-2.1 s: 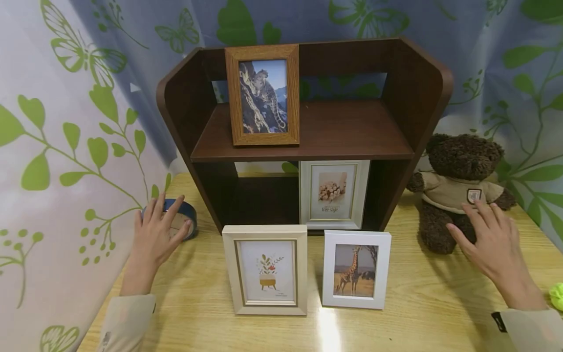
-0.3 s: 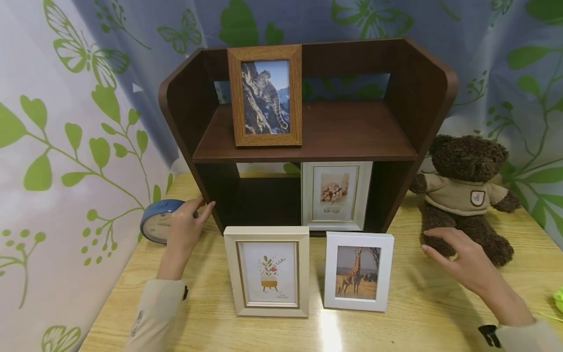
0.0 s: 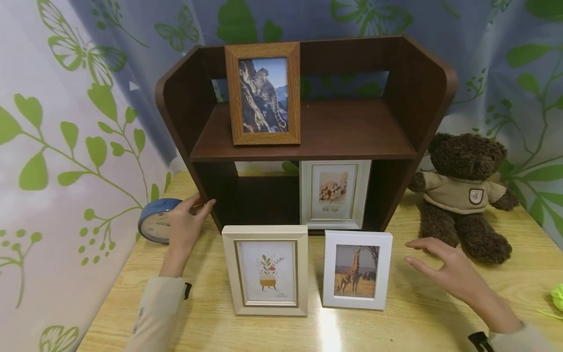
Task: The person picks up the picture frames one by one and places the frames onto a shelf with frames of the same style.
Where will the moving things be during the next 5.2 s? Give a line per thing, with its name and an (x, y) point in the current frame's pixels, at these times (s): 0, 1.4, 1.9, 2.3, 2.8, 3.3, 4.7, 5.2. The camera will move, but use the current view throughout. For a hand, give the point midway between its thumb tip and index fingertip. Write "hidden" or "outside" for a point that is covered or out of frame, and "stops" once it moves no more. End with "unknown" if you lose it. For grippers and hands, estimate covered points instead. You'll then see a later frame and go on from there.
white picture frame with giraffe photo: (356, 270) (356, 270) (353, 269) (351, 268) (356, 262) (364, 237) (376, 160) (380, 126)
right hand: (400, 249) (373, 270) (372, 269) (373, 270) (378, 265) (388, 241) (405, 176) (404, 146)

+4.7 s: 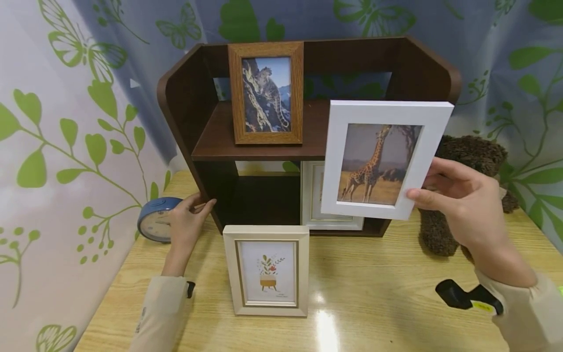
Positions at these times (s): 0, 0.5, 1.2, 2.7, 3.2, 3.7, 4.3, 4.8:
white picture frame with giraffe photo: (379, 161) (384, 127) (368, 96) (352, 92) stops
right hand: (408, 177) (408, 147) (390, 118) (378, 103) stops

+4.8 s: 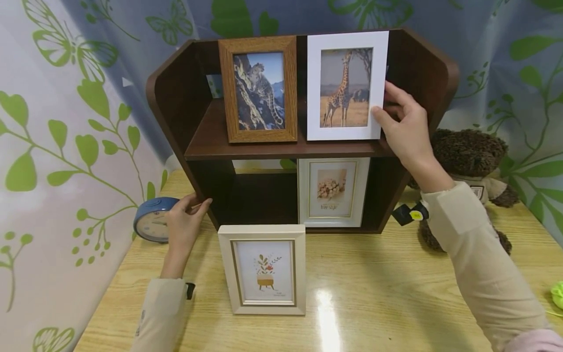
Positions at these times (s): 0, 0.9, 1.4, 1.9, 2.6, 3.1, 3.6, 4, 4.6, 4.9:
left hand: (212, 196) (211, 196) (212, 196) (211, 197) (208, 198) (205, 208) (216, 236) (231, 252) (238, 263) (237, 264)
right hand: (373, 98) (380, 119) (389, 146) (391, 173) (393, 193) (396, 194) (393, 192) stops

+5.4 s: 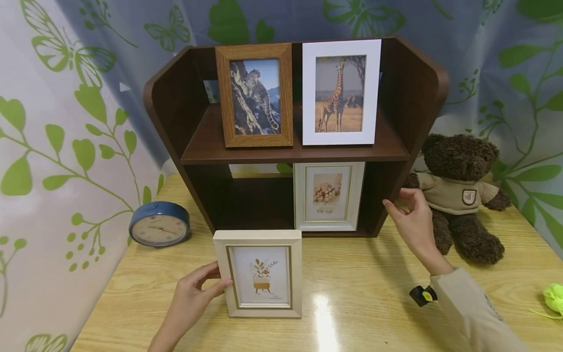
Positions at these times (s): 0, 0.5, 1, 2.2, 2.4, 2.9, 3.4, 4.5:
cream picture frame with potted plant drawing: (260, 275) (258, 260) (254, 242) (252, 205) (253, 204) (256, 200) stops
left hand: (233, 267) (229, 255) (227, 242) (228, 208) (229, 206) (234, 200) (236, 193) (233, 196)

